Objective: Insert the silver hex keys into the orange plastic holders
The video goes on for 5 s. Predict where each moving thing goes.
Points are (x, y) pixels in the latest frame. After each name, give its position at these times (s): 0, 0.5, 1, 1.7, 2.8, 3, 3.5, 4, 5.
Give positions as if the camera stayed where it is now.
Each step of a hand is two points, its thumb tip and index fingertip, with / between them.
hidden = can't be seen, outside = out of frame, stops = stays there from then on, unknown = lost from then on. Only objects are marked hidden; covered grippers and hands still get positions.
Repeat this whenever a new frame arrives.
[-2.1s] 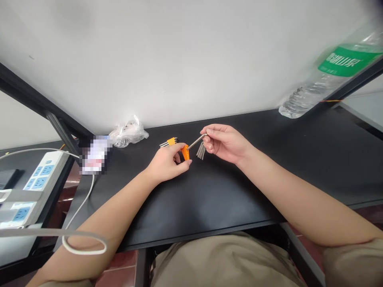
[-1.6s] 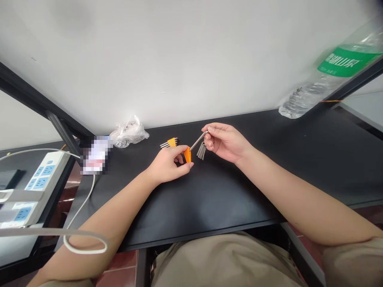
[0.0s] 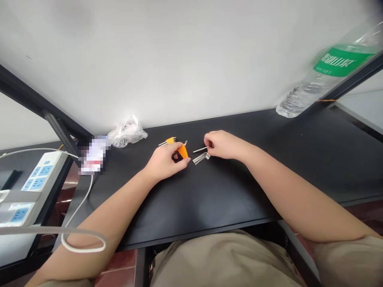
silver hex key: (200, 150) (192, 144) (190, 151) hidden hidden hidden hidden hidden hidden
silver hex key: (199, 157) (199, 157) (199, 157) (200, 157) (191, 153) (189, 151) hidden hidden hidden
silver hex key: hidden hidden hidden (201, 160) hidden hidden (200, 160) (198, 155) (191, 151)
right hand: (210, 151)/(209, 149) (202, 143)/(199, 146) (199, 155)/(195, 154) (208, 154)/(207, 157) (198, 154)/(191, 159) (197, 155)/(193, 156) (210, 157)/(210, 162) (210, 159)/(210, 159) (201, 150)/(198, 156)

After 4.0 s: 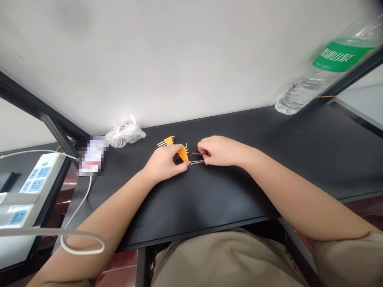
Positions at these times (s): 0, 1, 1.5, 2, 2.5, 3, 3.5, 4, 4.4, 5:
orange plastic hex key holder: (183, 155) (181, 153) (183, 155) (182, 154) (182, 153) (181, 152) (182, 153) (182, 155) (182, 148) (177, 149)
silver hex key: (197, 154) (190, 151) (187, 153) hidden hidden hidden hidden hidden hidden hidden
small silver hex key: (197, 161) (197, 161) (197, 161) (198, 161) (195, 160) (192, 153) (191, 154) (188, 156) (190, 148) hidden
left hand: (187, 163)/(181, 161) (186, 161)/(181, 158) (187, 162)/(185, 156) (187, 162)/(182, 158) (187, 162)/(181, 158) (186, 160)/(182, 155) (186, 162)/(181, 156) (187, 163)/(182, 159) (189, 157)/(180, 155) (184, 155)/(177, 154)
right hand: (209, 158)/(209, 158) (199, 149)/(197, 156) (194, 158)/(188, 159) (208, 159)/(207, 164) (206, 161)/(208, 164) (201, 156)/(203, 159) (200, 155)/(203, 160) (194, 156)/(190, 160) (195, 148)/(197, 151) (199, 160)/(198, 162)

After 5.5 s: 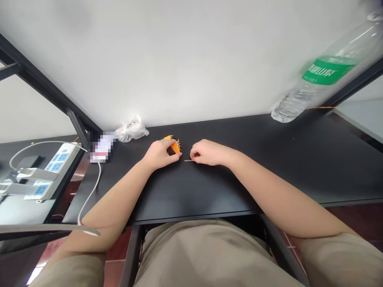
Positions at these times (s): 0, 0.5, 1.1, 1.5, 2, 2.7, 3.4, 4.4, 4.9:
thin silver hex key: (189, 160) (189, 156) (186, 153) (186, 154) (185, 152) hidden hidden hidden hidden
tiny silver hex key: hidden (191, 164) (191, 164) (191, 164) (191, 164) (191, 164) (185, 154) (185, 150) (181, 144)
left hand: (180, 155)/(176, 151) (183, 157)/(180, 152) (182, 158)/(180, 152) (182, 158)/(179, 152) (183, 158)/(178, 153) (180, 151)/(174, 150) (178, 155)/(176, 150) (181, 156)/(178, 150) (182, 148)/(180, 143)
right hand: (198, 161)/(198, 164) (198, 162)/(200, 162) (196, 158)/(196, 158) (197, 157)/(198, 158) (189, 150)/(189, 156) (189, 152)/(190, 156) (194, 159)/(195, 160) (190, 147)/(188, 152) (183, 143)/(179, 137)

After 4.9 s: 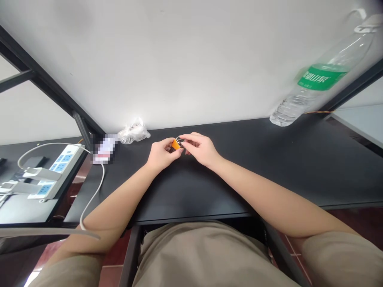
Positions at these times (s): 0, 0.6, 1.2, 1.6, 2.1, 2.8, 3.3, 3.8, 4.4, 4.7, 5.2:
orange plastic hex key holder: (176, 145) (181, 148) (197, 143) (199, 139) (203, 135) stops
orange plastic hex key holder: (169, 141) (169, 141) (169, 143) (173, 147) (182, 151) (184, 148) (183, 150) (182, 150) (185, 149) (184, 149) (177, 150)
bunch of silver hex keys: (164, 143) (164, 143) (172, 142) (176, 145) (179, 152) (189, 146) (188, 148) (187, 149) (182, 152) (187, 148) (191, 150)
left hand: (182, 150)/(180, 146) (187, 152)/(187, 150) (174, 148)/(171, 137) (180, 153)/(176, 145) (188, 158)/(181, 151) (191, 155)/(183, 150) (190, 157)/(182, 152) (190, 157)/(182, 152) (190, 157)/(183, 151) (191, 155)/(183, 150) (184, 157)/(177, 151)
right hand: (183, 145)/(179, 140) (186, 153)/(180, 154) (199, 139)/(199, 135) (199, 142)/(197, 143) (182, 143)/(179, 144) (187, 136)/(186, 140) (186, 137)/(188, 144) (184, 139)/(185, 146) (185, 139)/(184, 145) (186, 135)/(186, 142) (189, 136)/(192, 143)

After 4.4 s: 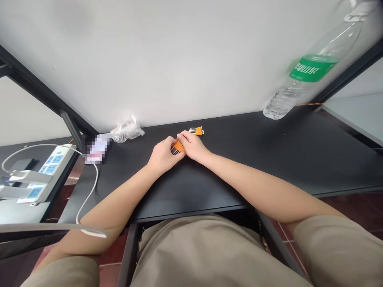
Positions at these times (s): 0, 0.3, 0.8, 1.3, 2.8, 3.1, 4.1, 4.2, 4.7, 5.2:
orange plastic hex key holder: (178, 146) (177, 145) (171, 147) (168, 147) (169, 147) (169, 148) (170, 147) (170, 148) (171, 147) (174, 149)
bunch of silver hex keys: (176, 149) (181, 144) (185, 146) (187, 151) (188, 151) (188, 151) (184, 160) stops
large silver hex key: hidden hidden hidden hidden (182, 149) (182, 149) (185, 146) (186, 147) (180, 141) (180, 142)
left hand: (184, 153)/(177, 148) (185, 152)/(177, 147) (178, 153)/(171, 148) (176, 152)/(169, 148) (177, 154)/(171, 148) (177, 154)/(171, 149) (177, 154)/(173, 147) (177, 154)/(173, 147) (177, 154)/(174, 146) (180, 155)/(177, 147)
right hand: (178, 135)/(178, 142) (179, 132)/(180, 139) (183, 133)/(186, 140) (184, 142)/(188, 145) (198, 148)/(199, 149) (196, 148)/(193, 150) (195, 146)/(192, 145) (196, 149)/(194, 146) (189, 141)/(187, 141) (189, 141)/(183, 144)

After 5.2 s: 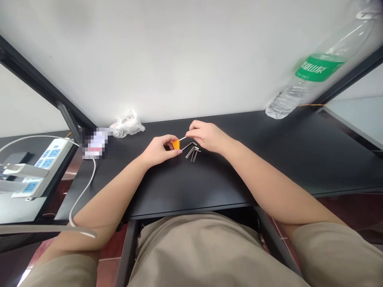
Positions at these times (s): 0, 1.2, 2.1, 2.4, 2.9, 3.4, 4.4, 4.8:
large silver hex key: (183, 139) (173, 133) (174, 133) (171, 133) hidden hidden hidden hidden
silver hex key: (188, 146) (181, 136) (177, 137) hidden hidden hidden hidden hidden
silver hex key: (190, 152) (190, 152) (188, 154) (187, 151) (179, 138) (180, 139) hidden hidden
small silver hex key: hidden hidden hidden (188, 157) (188, 157) (188, 157) (188, 155) (183, 142)
left hand: (181, 152)/(179, 143) (177, 149)/(174, 138) (179, 150)/(175, 138) (177, 149)/(181, 139) (177, 149)/(178, 138) stops
right hand: (192, 137)/(185, 141) (191, 135)/(189, 137) (195, 147)/(193, 149) (197, 153)/(196, 151) (189, 138)/(185, 141) (190, 138)/(185, 143) (199, 155)/(197, 154) (193, 143)/(192, 145)

